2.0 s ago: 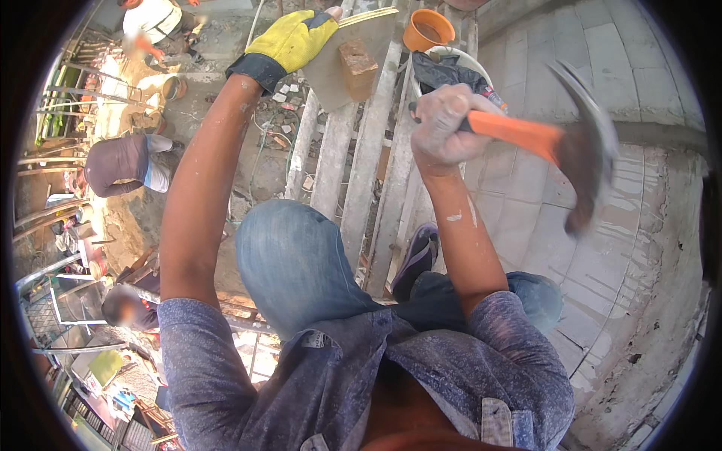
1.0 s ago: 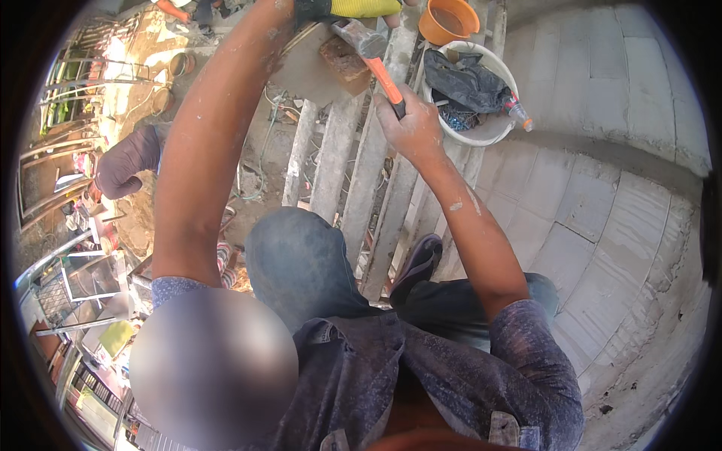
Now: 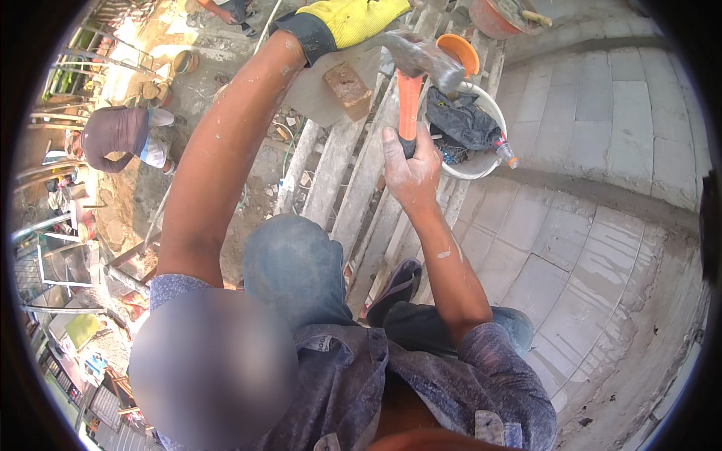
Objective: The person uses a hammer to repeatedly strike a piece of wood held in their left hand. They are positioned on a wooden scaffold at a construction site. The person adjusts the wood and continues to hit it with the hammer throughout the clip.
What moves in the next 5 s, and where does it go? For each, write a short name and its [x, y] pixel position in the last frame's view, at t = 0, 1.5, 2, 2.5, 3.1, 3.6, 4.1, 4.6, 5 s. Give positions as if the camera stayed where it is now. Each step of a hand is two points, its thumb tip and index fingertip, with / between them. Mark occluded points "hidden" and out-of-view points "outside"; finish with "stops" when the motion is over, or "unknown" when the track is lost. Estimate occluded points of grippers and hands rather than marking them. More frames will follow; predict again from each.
claw hammer with orange handle: [410, 95] [490, 127] [467, 151] [417, 136] [430, 142] [433, 131] [370, 118] [448, 134] [609, 299]
rectangular plywood board: [329, 81] [306, 96] [343, 110] [364, 112] [375, 122] [369, 115] [333, 94] [359, 93] [378, 97]
brown wooden block with angled end: [347, 90] [341, 82] [369, 112] [389, 129] [396, 135] [397, 128] [360, 87] [378, 103] [403, 105]
left hand: [400, 14]/[390, 16] outside [383, 10]/[394, 21] [457, 43]/[460, 50] [459, 47]/[457, 58] [447, 74]/[447, 68] [406, 12]/[407, 25] [409, 24]/[411, 33] [425, 37]/[426, 39]
right hand: [398, 132]/[403, 139] [437, 139]/[434, 159] [433, 168]/[440, 172] [405, 164]/[418, 160] [414, 162]/[428, 161] [413, 167]/[425, 165] [364, 135]/[374, 132] [424, 156]/[428, 157] [533, 258]/[521, 211]

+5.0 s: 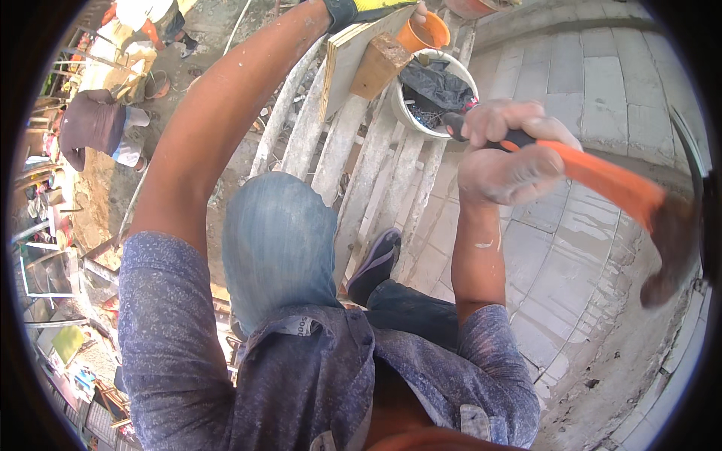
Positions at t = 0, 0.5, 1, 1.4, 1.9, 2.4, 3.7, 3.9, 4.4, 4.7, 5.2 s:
claw hammer with orange handle: [609, 183] [429, 73] [418, 79] [433, 88] [415, 102] [374, 195] [396, 150] [386, 148] [544, 28] [325, 162] [325, 158]
rectangular plywood board: [355, 59] [373, 66] [351, 89] [351, 94] [349, 72] [282, 84] hidden hidden [314, 95] [317, 95] [317, 100]
brown wooden block with angled end: [379, 65] [395, 80] [390, 86] [394, 89] [352, 90] [295, 94] hidden hidden [310, 125] [315, 133] [311, 146]
left hand: [400, 3]/[401, 6] [395, 20]/[413, 9] [415, 31]/[401, 28] [406, 53]/[400, 43] [319, 43]/[309, 39] [211, 69]/[213, 52] unknown
right hand: [523, 144]/[501, 116] [417, 104]/[428, 109] [421, 108]/[432, 107] [432, 108]/[445, 109] [381, 101]/[385, 94] [326, 178]/[336, 168] [407, 168]/[409, 160] [405, 165]/[407, 154] [456, 107]/[441, 63] [368, 164]/[377, 160] [370, 160]/[380, 155]

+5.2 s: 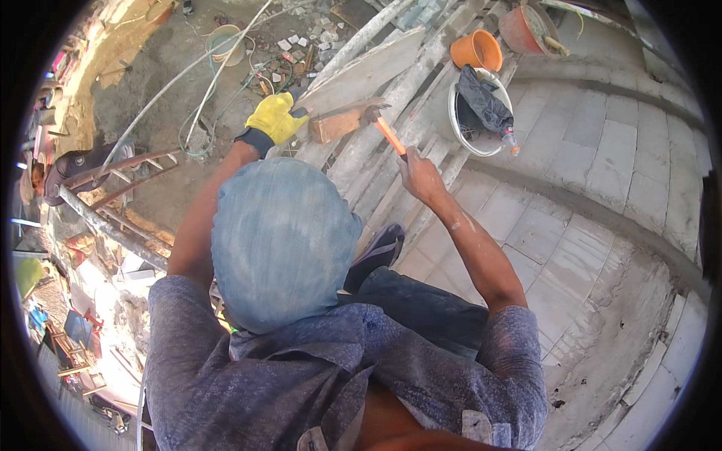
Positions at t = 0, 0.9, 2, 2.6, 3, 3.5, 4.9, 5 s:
claw hammer with orange handle: [390, 136] [439, 191] [439, 191] [439, 191] [439, 191] [439, 191] [400, 113] [403, 115]
rectangular plywood board: [363, 77] [345, 74] [318, 52] [343, 113] [339, 95] [352, 79] [346, 109] [346, 109]
brown wooden block with angled end: [344, 121] [359, 104] [463, 143] [509, 151] [440, 142] [405, 122] [319, 90] [335, 94]
left hand: [306, 112]/[302, 92] [299, 129]/[293, 107] [305, 41]/[284, 43] [341, 111]/[321, 106] [338, 86]/[323, 89] [378, 105]/[378, 91] [319, 86]/[311, 55] [324, 91]/[323, 63]
right hand: [404, 151]/[414, 148] [362, 97]/[370, 109] [439, 118]/[467, 84] [537, 149]/[522, 116] [459, 126]/[441, 113] [436, 97]/[408, 85] [445, 133]/[433, 117] [445, 137]/[436, 125]

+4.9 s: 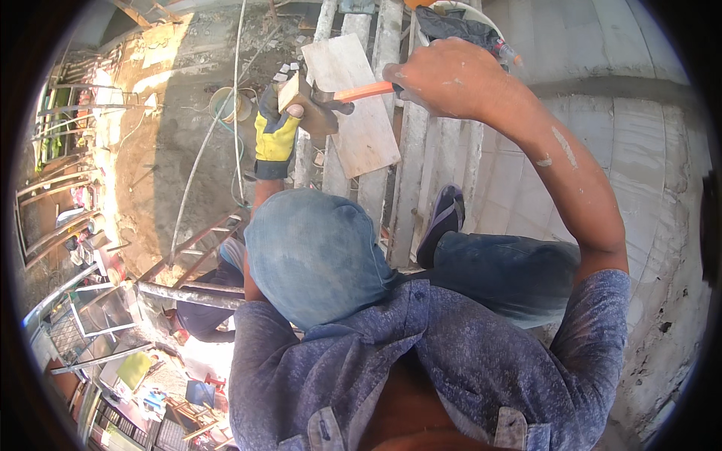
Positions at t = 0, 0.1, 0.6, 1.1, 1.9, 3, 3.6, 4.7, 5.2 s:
claw hammer with orange handle: [363, 91] [372, 90] [382, 89] [364, 88] [354, 118] [351, 105] [344, 102] [372, 98] [446, 112]
brown wooden block with angled end: [307, 106] [324, 101] [359, 97] [351, 90] [342, 96] [325, 112] [316, 107] [317, 119] [421, 176]
left hand: [301, 104]/[284, 83] [310, 105]/[299, 83] [346, 80]/[341, 79] [341, 57]/[328, 65] [331, 70]/[318, 64] [298, 130]/[298, 120] [304, 116]/[304, 106] [307, 137]/[295, 119] [415, 190]/[399, 179]
right hand: [424, 83]/[405, 76] [429, 86]/[416, 80] [434, 114]/[424, 98] [411, 158]/[403, 130] [392, 188]/[387, 147] [407, 120]/[405, 120] [411, 116]/[404, 116] [407, 128]/[411, 123] [467, 142]/[475, 137]

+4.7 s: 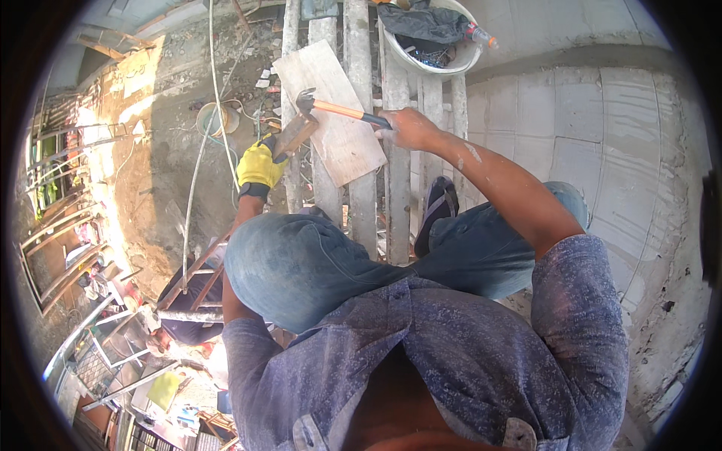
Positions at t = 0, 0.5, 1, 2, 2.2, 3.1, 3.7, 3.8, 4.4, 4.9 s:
claw hammer with orange handle: [341, 110] [423, 105] [427, 112] [427, 112] [427, 112] [427, 112] [427, 112] [427, 112] [426, 104] [424, 98]
rectangular plywood board: [331, 113] [331, 113] [328, 111] [311, 102] [303, 97] [205, 36] [244, 44] [228, 52] [272, 99] [228, 68]
brown wooden block with angled end: [293, 136] [406, 174] [394, 184] stops
left hand: [288, 153]/[273, 137] [402, 187]/[386, 178] [327, 164]/[314, 160] [301, 155]/[291, 140] [283, 143]/[280, 133] [178, 109]/[186, 85] [183, 77]/[179, 57] [150, 125]/[181, 80] [241, 129]/[233, 113] [167, 146]/[157, 130]
right hand: [384, 129]/[389, 123] [451, 130]/[458, 123] [360, 156]/[350, 148] [310, 82]/[316, 83] [306, 46]/[315, 67] [281, 119]/[284, 75] [272, 90]/[283, 82] [258, 89]/[274, 80] [345, 109]/[342, 92] [436, 112]/[439, 102]

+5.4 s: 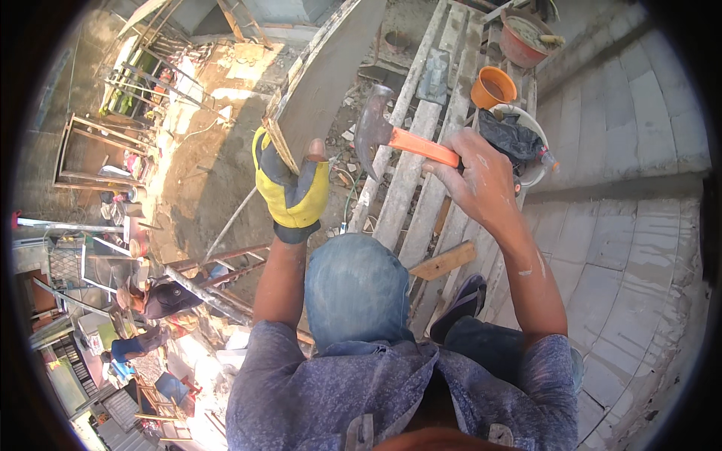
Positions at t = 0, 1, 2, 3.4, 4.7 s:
claw hammer with orange handle: [420, 147] [384, 168] [464, 142] [384, 129] [422, 187]
rectangular plywood board: [325, 73] [298, 87] [357, 70] [403, 103] [399, 168]
left hand: [313, 145]/[286, 119] [305, 159]/[269, 143] [298, 121]/[289, 99] [310, 132]/[311, 120] [403, 211]/[395, 189]
right hand: [436, 166]/[448, 152] [389, 216]/[399, 211] [448, 176]/[438, 153] [393, 165]/[411, 159] [439, 206]/[434, 197]

